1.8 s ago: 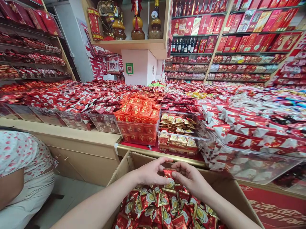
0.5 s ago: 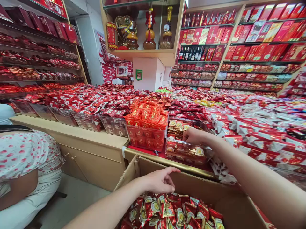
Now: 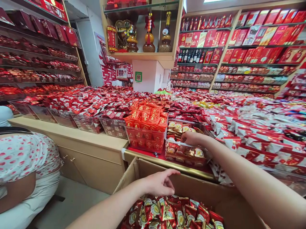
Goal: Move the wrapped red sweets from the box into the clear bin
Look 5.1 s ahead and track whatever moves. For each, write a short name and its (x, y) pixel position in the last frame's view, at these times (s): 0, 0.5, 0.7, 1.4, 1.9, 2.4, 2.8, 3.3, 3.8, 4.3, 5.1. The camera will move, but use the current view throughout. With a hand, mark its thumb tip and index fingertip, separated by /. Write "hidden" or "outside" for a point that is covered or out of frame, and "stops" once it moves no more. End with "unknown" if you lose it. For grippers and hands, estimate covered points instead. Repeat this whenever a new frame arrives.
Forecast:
red and gold wrapped sweet: hidden hidden hidden hidden hidden (171, 195) (176, 180) (176, 176) (189, 158) hidden hidden
left hand: (173, 195)/(178, 174) (173, 197)/(179, 174) (173, 196)/(179, 174) (175, 199)/(181, 189) (161, 228)/(162, 213) (173, 215)/(171, 196) (177, 174)/(172, 178) (181, 185)/(176, 178) (169, 160)/(173, 169) (171, 163)/(174, 172) (173, 166)/(174, 173)
right hand: (181, 149)/(182, 148) (175, 146)/(175, 148) (174, 147)/(175, 148) (176, 132)/(178, 136) outside/(171, 212) (173, 225)/(169, 204) (177, 190)/(174, 184) (179, 186)/(180, 184) (194, 159)/(193, 157) (195, 145)/(194, 145) (191, 156)/(192, 153)

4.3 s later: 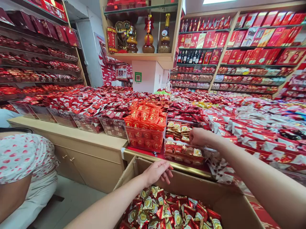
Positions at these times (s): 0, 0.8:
right hand: (193, 144)/(192, 145) (189, 155)/(191, 152)

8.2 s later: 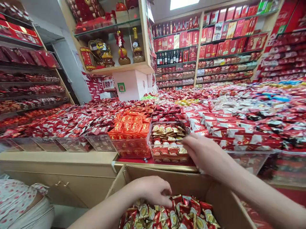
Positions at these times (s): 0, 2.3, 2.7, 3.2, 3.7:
red and gold wrapped sweet: hidden hidden (167, 178) (164, 171) (165, 179)
right hand: (191, 151)/(186, 155) (171, 204)/(172, 205) (169, 174)/(172, 173) (173, 179)/(170, 178) (168, 179)/(167, 177)

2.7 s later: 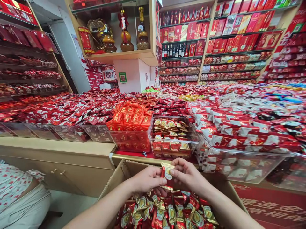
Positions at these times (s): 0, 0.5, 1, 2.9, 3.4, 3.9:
red and gold wrapped sweet: (167, 174) (165, 166) (165, 175) hidden hidden hidden
left hand: (169, 183)/(171, 183) (162, 164)/(165, 162) (169, 184)/(168, 160) (152, 162)/(154, 163) stops
right hand: (170, 170)/(173, 169) (174, 176)/(170, 175) (168, 175)/(167, 173) (167, 218)/(162, 218) (168, 215)/(162, 209) (169, 221)/(159, 200)

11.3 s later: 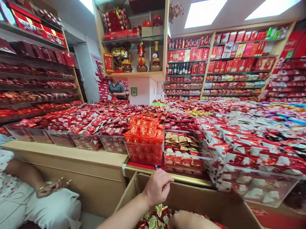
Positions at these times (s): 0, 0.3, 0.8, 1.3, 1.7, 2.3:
red and gold wrapped sweet: hidden hidden (178, 221) (183, 183) (181, 175) (184, 173)
left hand: (170, 183)/(175, 183) outside/(177, 223) outside/(178, 217) (184, 182)/(185, 188) (179, 172)/(180, 173) (180, 176)/(181, 186)
right hand: outside/(171, 226) (188, 223)/(179, 213) (185, 212)/(182, 210) (186, 181)/(184, 181) (185, 180)/(186, 179) (187, 172)/(187, 173)

